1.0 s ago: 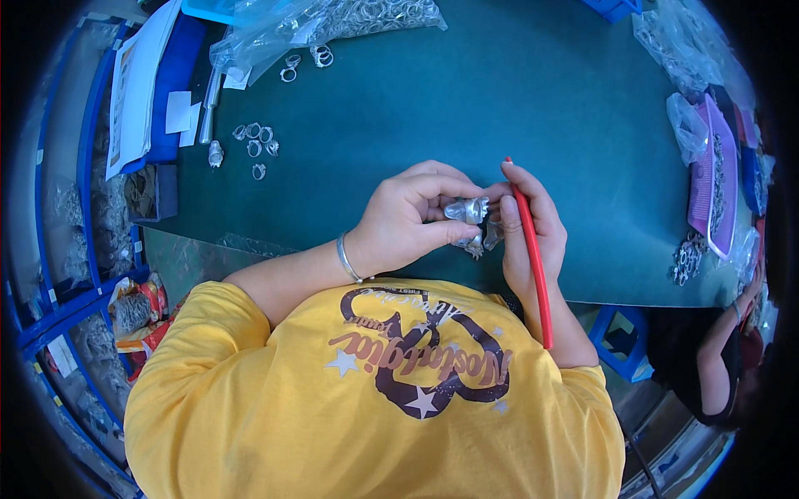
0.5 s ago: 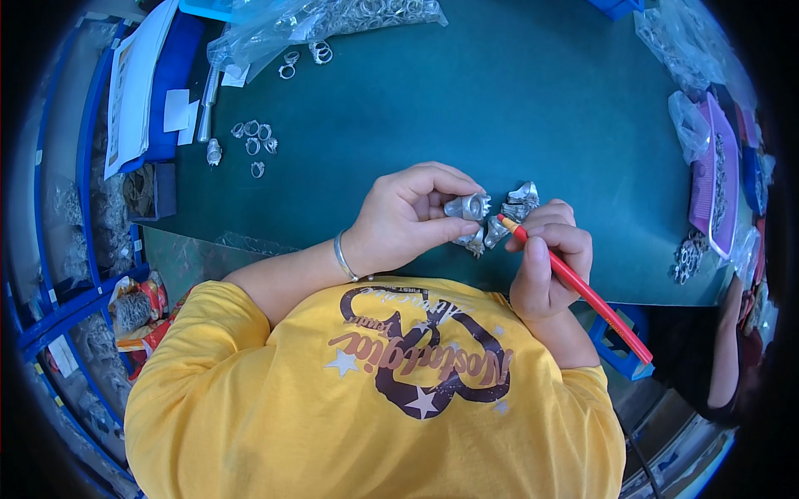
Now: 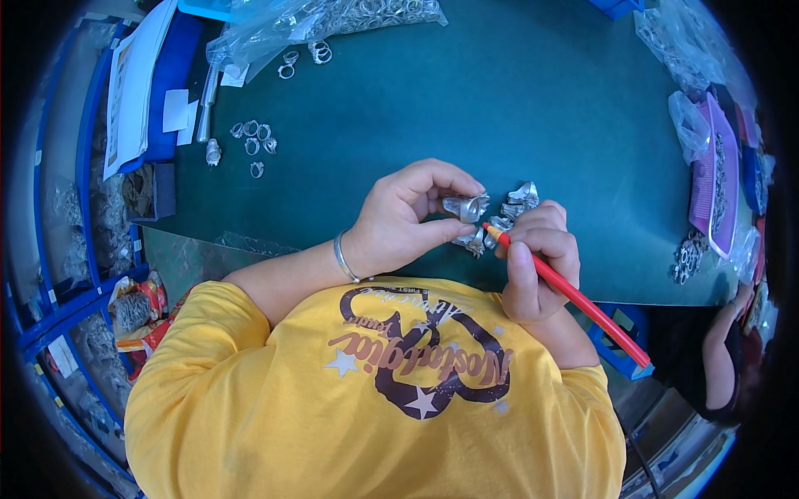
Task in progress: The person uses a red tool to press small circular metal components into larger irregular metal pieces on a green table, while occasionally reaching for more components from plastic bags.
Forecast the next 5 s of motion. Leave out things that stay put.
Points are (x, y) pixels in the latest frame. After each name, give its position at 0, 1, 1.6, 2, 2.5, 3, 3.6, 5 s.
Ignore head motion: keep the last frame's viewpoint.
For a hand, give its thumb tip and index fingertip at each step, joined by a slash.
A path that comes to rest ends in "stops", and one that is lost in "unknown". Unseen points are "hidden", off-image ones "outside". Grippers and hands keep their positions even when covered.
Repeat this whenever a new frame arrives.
red pencil tool: (568, 291) (537, 265) (535, 265) (538, 262) (570, 238) (562, 242) (571, 279) (541, 272)
irregular silver metal piece: (467, 207) (477, 214) (463, 206) (467, 205) (447, 201) stops
irregular silver metal piece: (524, 195) (524, 195) (524, 195) (524, 195) (524, 195) (510, 187) (460, 204) (459, 217)
left hand: (467, 229)/(475, 188) (470, 233)/(478, 191) (464, 226)/(473, 188) (463, 226)/(466, 189) (450, 219)/(450, 190) (461, 214)/(465, 171) (470, 222)/(476, 189) (467, 228)/(475, 203)
right hand: (507, 244)/(521, 241) (483, 221)/(514, 209) (481, 222)/(516, 206) (488, 218)/(520, 199) (539, 184)/(555, 174) (513, 197)/(535, 183) (538, 212)/(537, 190) (518, 217)/(525, 205)

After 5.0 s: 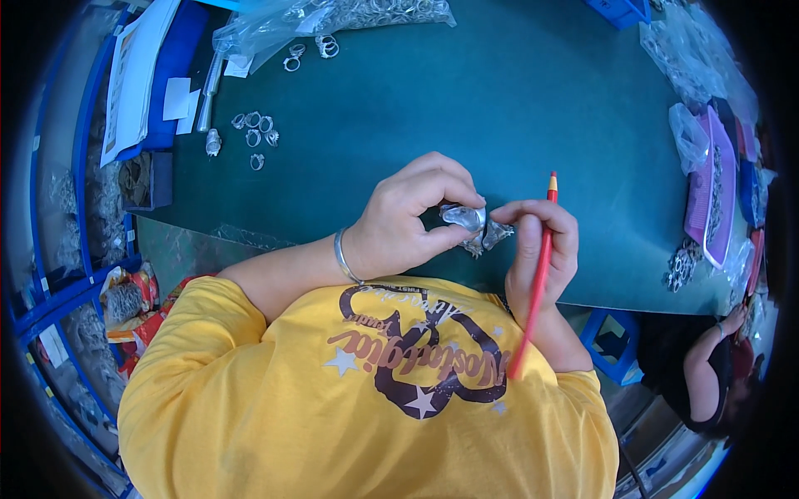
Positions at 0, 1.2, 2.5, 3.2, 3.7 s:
red pencil tool: (541, 274) (569, 275) (587, 252) (529, 233) (588, 258)
irregular silver metal piece: (463, 217) (477, 200) hidden hidden hidden
irregular silver metal piece: (514, 217) (514, 217) (514, 217) (505, 196) (476, 200)
left hand: (468, 228)/(477, 204) (465, 197)/(478, 179) unknown
right hand: (519, 220)/(527, 207) (529, 235)/(522, 228) (570, 198)/(585, 197) (499, 208)/(534, 197) (561, 205)/(569, 169)

